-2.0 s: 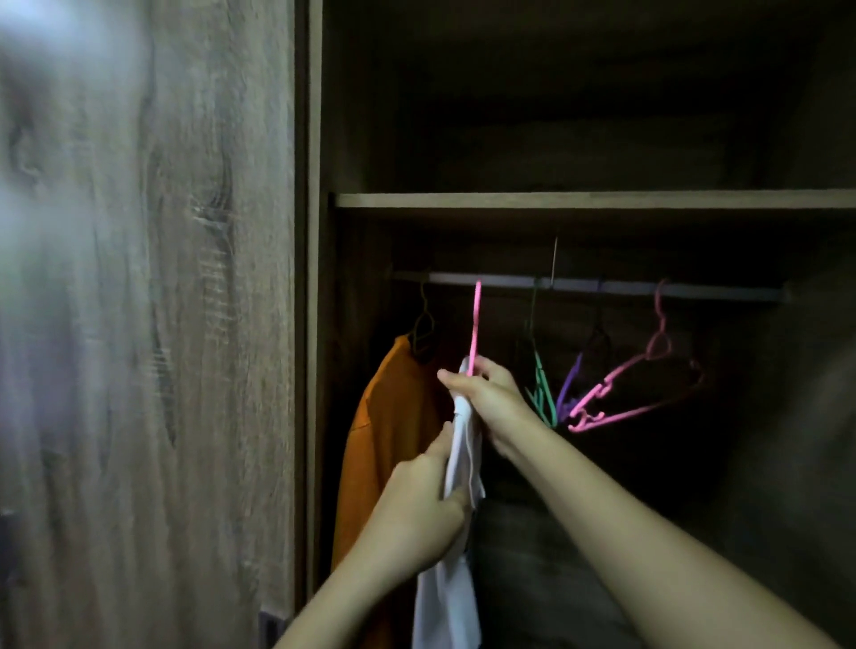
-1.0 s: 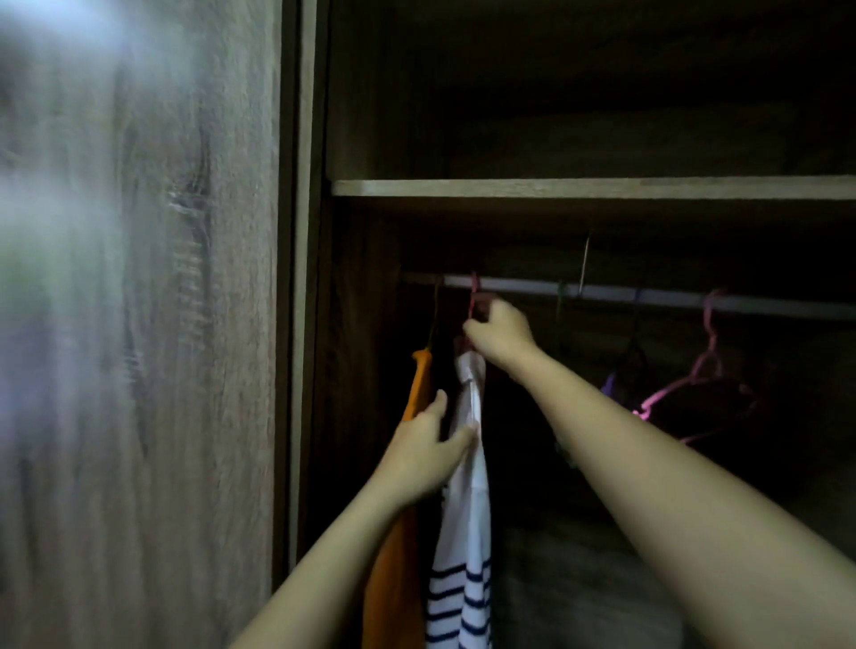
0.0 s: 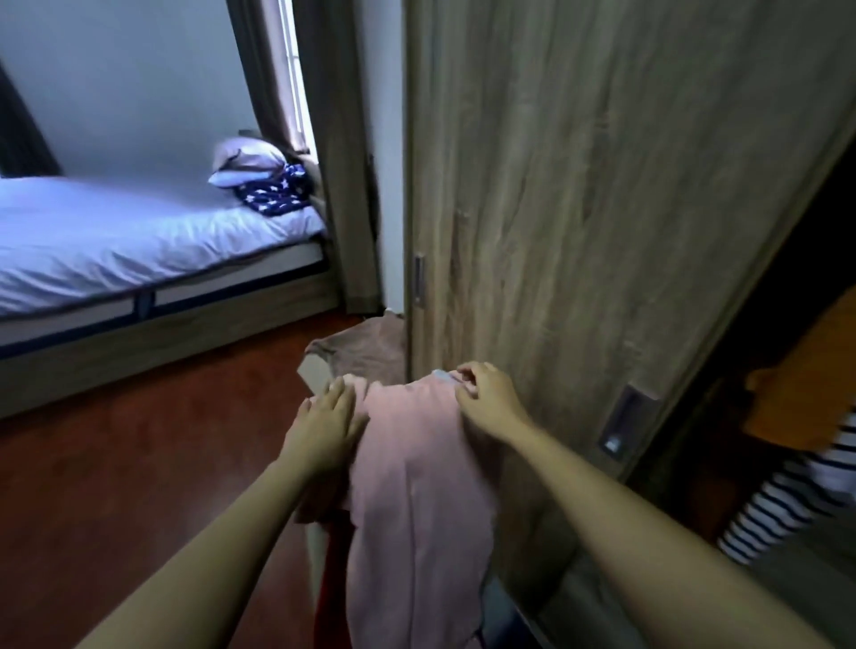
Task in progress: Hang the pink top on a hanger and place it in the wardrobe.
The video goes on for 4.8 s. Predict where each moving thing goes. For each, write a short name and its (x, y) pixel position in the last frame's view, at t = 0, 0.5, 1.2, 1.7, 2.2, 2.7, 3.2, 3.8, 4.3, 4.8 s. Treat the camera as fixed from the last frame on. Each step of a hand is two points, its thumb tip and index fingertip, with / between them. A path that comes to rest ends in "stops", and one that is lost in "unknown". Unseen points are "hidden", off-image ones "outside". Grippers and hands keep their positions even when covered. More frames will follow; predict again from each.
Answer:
pink polo top: (417, 495) (357, 490) (440, 486) (746, 582) outside outside outside outside outside outside
left hand: (364, 409)/(351, 381) (331, 415)/(334, 387) (350, 407)/(334, 381) (623, 534)/(611, 392) (743, 486)/(766, 450) outside (766, 302)/(761, 299) (678, 410)/(709, 399) (708, 416)/(709, 397) (727, 395)/(741, 381)
right hand: (456, 390)/(455, 375) (361, 417)/(373, 412) (579, 256)/(568, 264) (822, 293)/(805, 303) outside outside outside outside outside outside

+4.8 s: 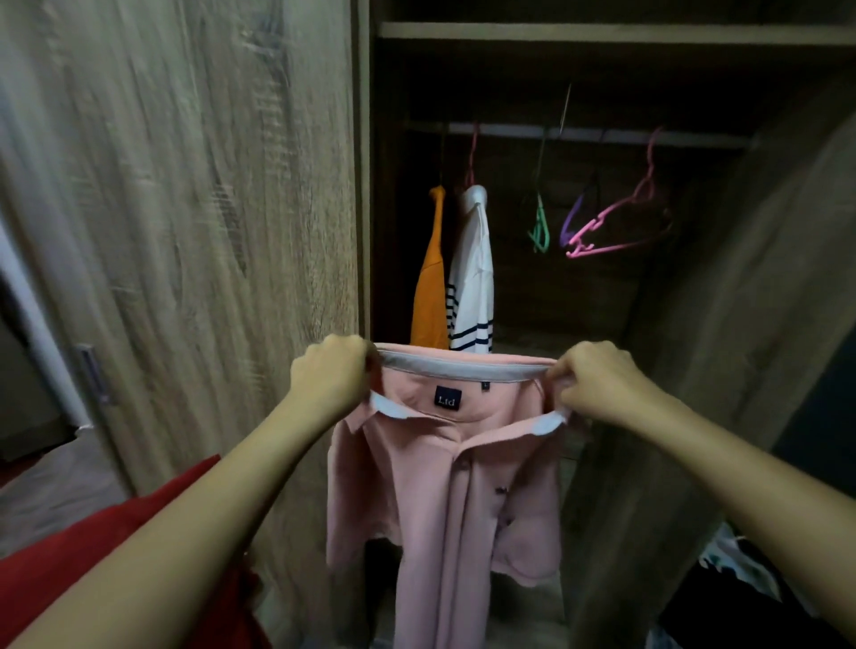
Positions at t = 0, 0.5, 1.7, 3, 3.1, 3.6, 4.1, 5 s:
pink polo top: (448, 508) (481, 494) (618, 386) (598, 425) (595, 438) (598, 499) (678, 506) (628, 517)
green hanger: (539, 221) (539, 221) (542, 194) (483, 320) (486, 342) (534, 354) (588, 286) (644, 374)
left hand: (358, 371)/(367, 358) (403, 355)/(404, 355) (551, 198)/(525, 204) (456, 331)/(443, 366) (453, 351)/(433, 383) (520, 364)/(487, 383) (547, 443)/(552, 423) (441, 399)/(491, 380)
right hand: (564, 389)/(541, 378) (598, 386)/(578, 386) (653, 290)/(622, 290) (635, 299)/(618, 291) (635, 300)/(614, 288) (567, 315)/(573, 309) (634, 221)/(659, 259) (691, 348)/(671, 353)

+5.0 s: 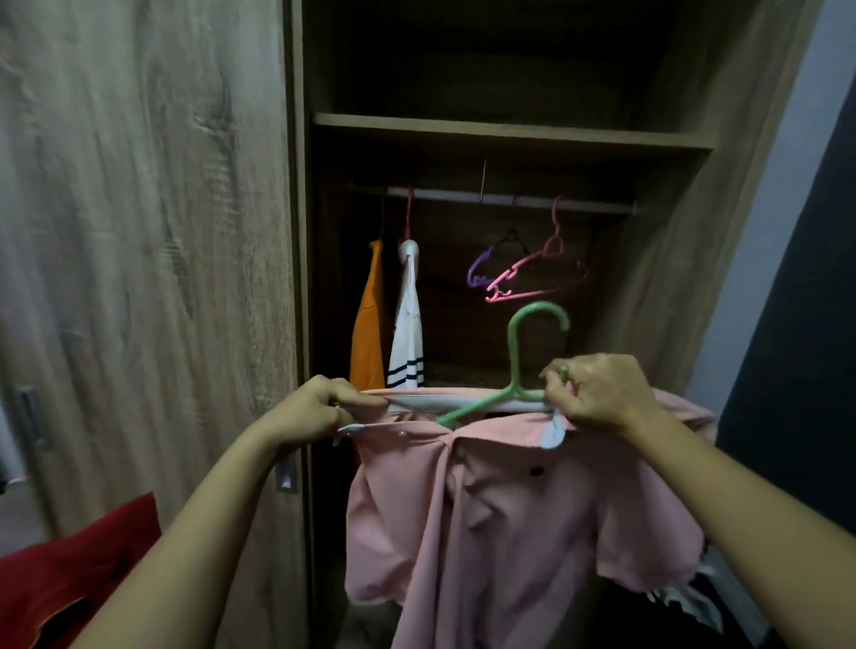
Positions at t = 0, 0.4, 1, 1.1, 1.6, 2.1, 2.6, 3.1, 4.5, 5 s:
pink polo top: (502, 522) (488, 526) (450, 519) (436, 518) (369, 475) (379, 493) (426, 502) (417, 500) (458, 389) (420, 365)
green hanger: (524, 399) (458, 373) (449, 346) (441, 337) (347, 295) (397, 322) (426, 317) (436, 319) (461, 266) (450, 219)
left hand: (350, 425)/(391, 406) (425, 413)/(430, 371) (378, 367)/(373, 350) (367, 358)/(362, 340) (282, 319)/(288, 302) (323, 337)/(327, 321) (324, 357)/(319, 361) (324, 360)/(289, 364) (406, 281)/(399, 273) (407, 281)/(404, 270)
right hand: (548, 375)/(546, 381) (485, 337)/(505, 354) (484, 329)/(503, 336) (492, 332)/(508, 335) (552, 354)/(537, 355) (503, 337)/(497, 353) (521, 336)/(537, 353) (504, 331)/(513, 295) (437, 291)/(439, 283) (424, 234)/(429, 234)

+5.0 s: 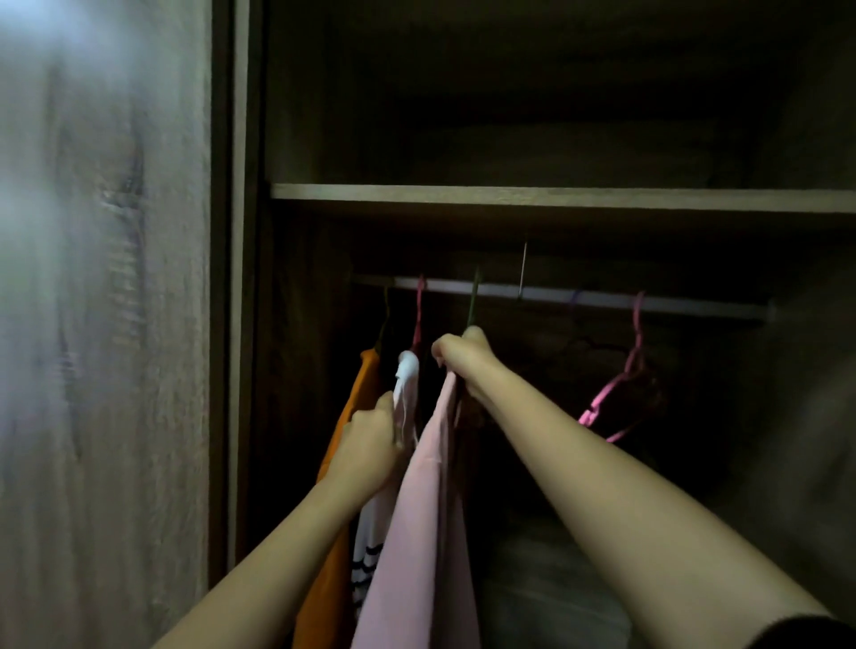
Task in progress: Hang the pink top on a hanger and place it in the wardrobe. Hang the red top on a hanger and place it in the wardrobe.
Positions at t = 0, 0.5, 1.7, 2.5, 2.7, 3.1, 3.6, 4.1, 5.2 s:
pink polo top: (421, 542) (437, 541) (523, 636) outside stops
left hand: (400, 416)/(399, 396) (406, 410)/(406, 396) (486, 394)/(469, 374) outside outside outside outside outside (349, 627)/(329, 613)
right hand: (431, 346)/(439, 344) (434, 356)/(439, 356) (557, 383)/(562, 380) outside outside outside outside outside outside

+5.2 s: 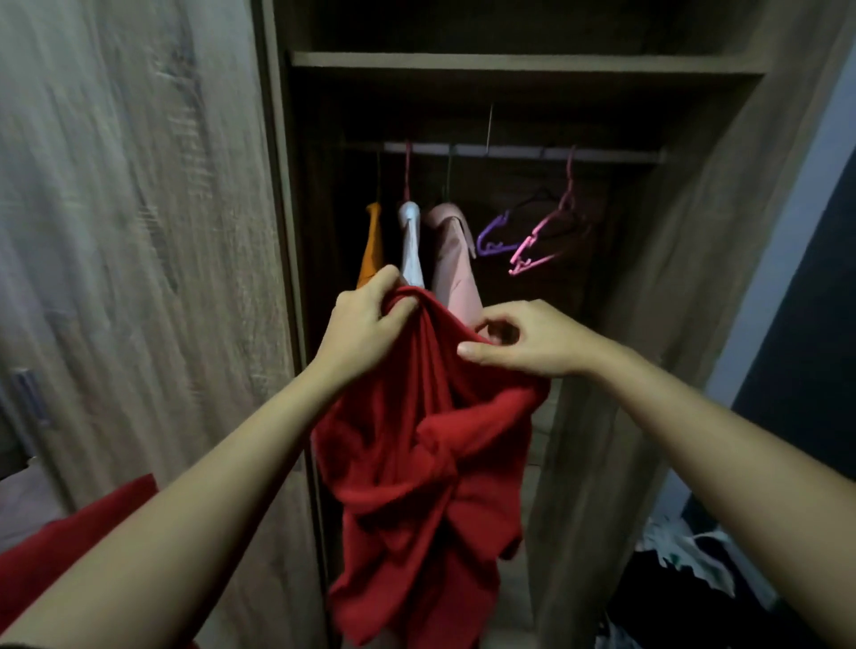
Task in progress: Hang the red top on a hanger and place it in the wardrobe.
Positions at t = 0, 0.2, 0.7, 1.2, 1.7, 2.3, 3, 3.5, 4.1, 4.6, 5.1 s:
red polo top: (428, 462) (421, 454) (449, 479) (470, 490) (455, 483) (431, 495) (456, 504) (586, 426) (585, 385) (564, 431) (528, 468)
purple hanger: (515, 223) (515, 223) (515, 223) (515, 223) (515, 223) (515, 223) (515, 223) (563, 215) (566, 203) (529, 205) (410, 328)
left hand: (420, 297)/(407, 298) (438, 321)/(421, 309) (351, 362)/(365, 350) (357, 350)/(379, 338) (364, 341)/(371, 325) (338, 363)/(342, 352) (411, 312)/(416, 316) (558, 203)/(532, 206) (551, 202)/(542, 207) (487, 236)/(477, 242) (344, 356)/(344, 354)
right hand: (457, 356)/(470, 350) (501, 318)/(494, 306) (546, 325)/(513, 322) (580, 376)/(541, 375) (558, 365)/(539, 350) (535, 395)/(520, 373) (564, 349)/(521, 341) (606, 295)/(566, 295) (630, 298)/(592, 294) (594, 324)/(558, 317) (580, 328)/(562, 303)

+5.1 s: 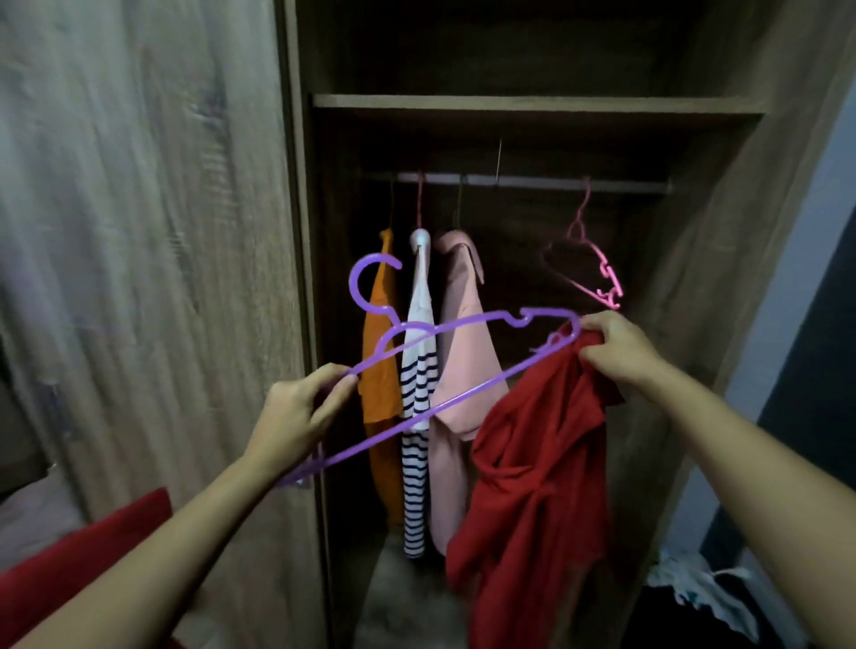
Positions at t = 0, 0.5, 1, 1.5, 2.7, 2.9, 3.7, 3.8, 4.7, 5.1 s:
red polo top: (535, 495) (510, 504) (533, 543) (554, 537) (480, 535) (450, 523) (459, 518) (454, 512) (554, 427) (531, 346)
purple hanger: (417, 359) (403, 416) (433, 373) (488, 345) (479, 352) (462, 342) (473, 329) (477, 326) (549, 249) (538, 190)
left hand: (355, 380)/(355, 377) (350, 433)/(358, 418) (384, 387)/(381, 381) (427, 508)/(431, 446) (384, 365)/(378, 358) (364, 357)/(364, 349) (370, 352)/(368, 345) (374, 344)/(368, 340) (552, 322)/(548, 261) (546, 255)/(537, 210)
right hand: (586, 356)/(569, 330) (559, 358)/(540, 321) (457, 325)/(504, 347) (515, 302)/(545, 324) (537, 353)/(579, 344) (547, 348)/(558, 354) (577, 343)/(580, 326) (574, 336)/(591, 298) (523, 254)/(534, 255) (516, 199)/(517, 205)

